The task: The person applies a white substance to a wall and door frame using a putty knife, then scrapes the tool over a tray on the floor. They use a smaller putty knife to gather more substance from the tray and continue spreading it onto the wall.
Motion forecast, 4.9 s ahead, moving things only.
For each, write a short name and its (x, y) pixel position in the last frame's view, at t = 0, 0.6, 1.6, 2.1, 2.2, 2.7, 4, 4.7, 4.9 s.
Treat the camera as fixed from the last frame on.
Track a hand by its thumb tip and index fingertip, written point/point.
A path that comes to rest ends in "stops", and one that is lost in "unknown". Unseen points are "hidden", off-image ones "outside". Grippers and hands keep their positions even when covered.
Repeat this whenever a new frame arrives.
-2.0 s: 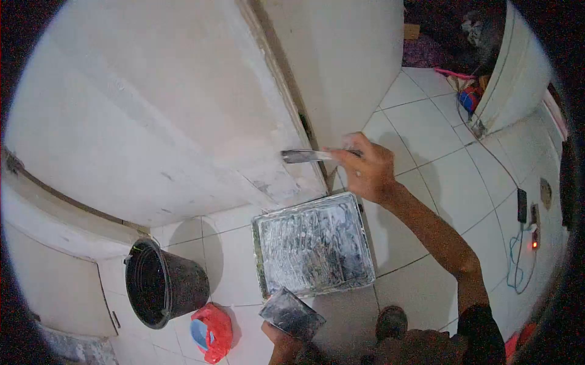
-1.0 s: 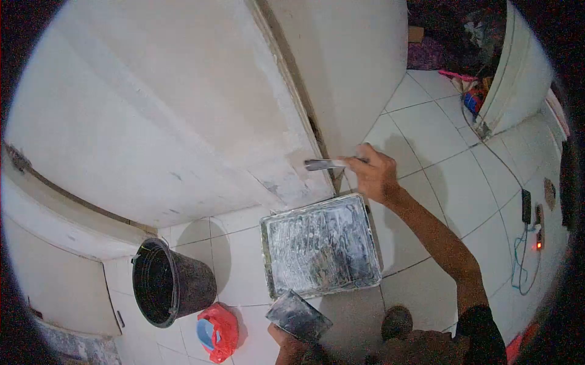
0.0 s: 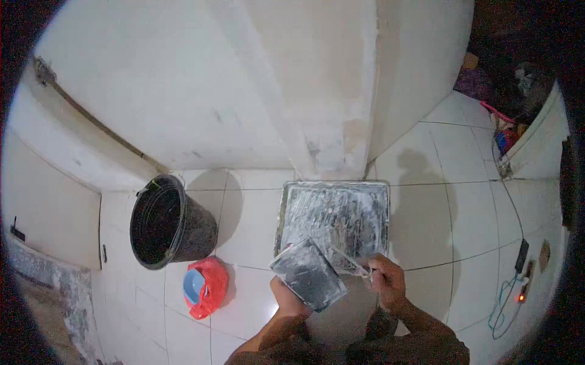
narrow putty knife: (355, 264) (350, 273) (354, 277) (366, 284) (383, 262) (384, 165) (384, 155) (381, 152) (394, 172)
wide metal scraper: (308, 274) (299, 283) (310, 283) (305, 279) (305, 280) (311, 280) (311, 281) (313, 276) (308, 275)
left hand: (282, 264)/(295, 253) (290, 265)/(293, 259) (295, 266)/(304, 262) (292, 265)/(297, 255) (289, 268)/(293, 259) (296, 267)/(299, 256) (292, 269)/(300, 258) (304, 262)/(308, 258) (299, 263)/(301, 257)
right hand: (374, 268)/(363, 262) (365, 285)/(363, 274) (371, 276)/(362, 284) (382, 282)/(374, 286) (394, 265)/(387, 262) (396, 177)/(398, 163) (396, 167)/(397, 156) (396, 165)/(396, 154) (401, 187)/(402, 182)

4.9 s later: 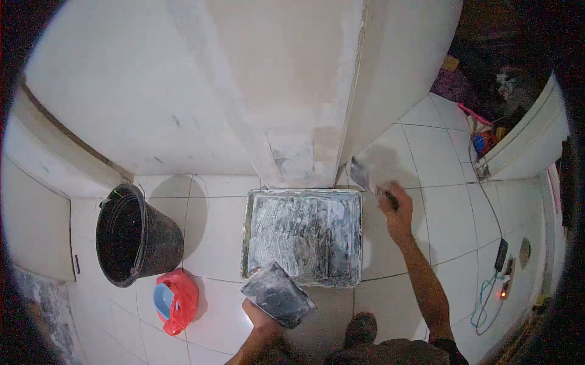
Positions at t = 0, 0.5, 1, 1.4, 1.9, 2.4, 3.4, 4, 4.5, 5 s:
narrow putty knife: (369, 182) (322, 297) (321, 289) (333, 305) (321, 306) (365, 192) (345, 164) (370, 165) (363, 238) (372, 249)
wide metal scraper: (278, 295) (273, 290) (273, 296) (262, 297) (265, 304) (279, 301) (289, 300) (286, 298) (286, 292) (283, 303)
left hand: (267, 282)/(269, 276) (249, 280)/(258, 266) (263, 281)/(264, 271) (248, 282)/(256, 274) (240, 288)/(258, 284) (267, 285)/(267, 281) (266, 290)/(274, 281) (263, 286)/(272, 275) (266, 278)/(276, 271) (279, 292)/(284, 287)
right hand: (376, 198)/(377, 193) (336, 300)/(330, 296) (337, 299)/(331, 285) (355, 304)/(346, 305) (344, 302)/(337, 309) (375, 208)/(378, 193) (362, 178)/(362, 167) (380, 179)/(384, 168) (378, 246)/(373, 242) (390, 257)/(387, 249)

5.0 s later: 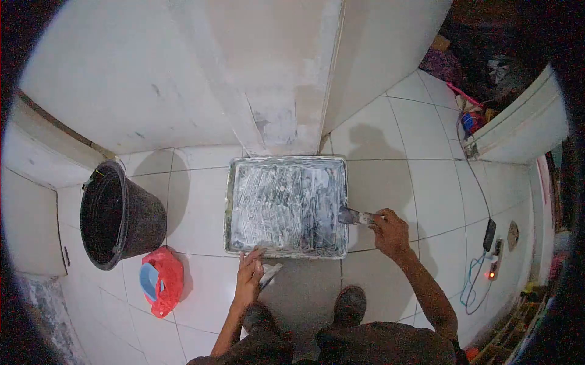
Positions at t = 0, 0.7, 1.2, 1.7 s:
narrow putty knife: (359, 218) (364, 230) (345, 233) (329, 244)
wide metal scraper: (268, 276) (264, 272) (258, 247) (294, 218)
left hand: (263, 264)/(269, 259) (256, 259)/(263, 253) (240, 227)/(256, 226) (279, 197)/(282, 197)
right hand: (377, 227)/(375, 219) (377, 226)/(378, 234) (360, 245)/(358, 235) (335, 274)/(337, 256)

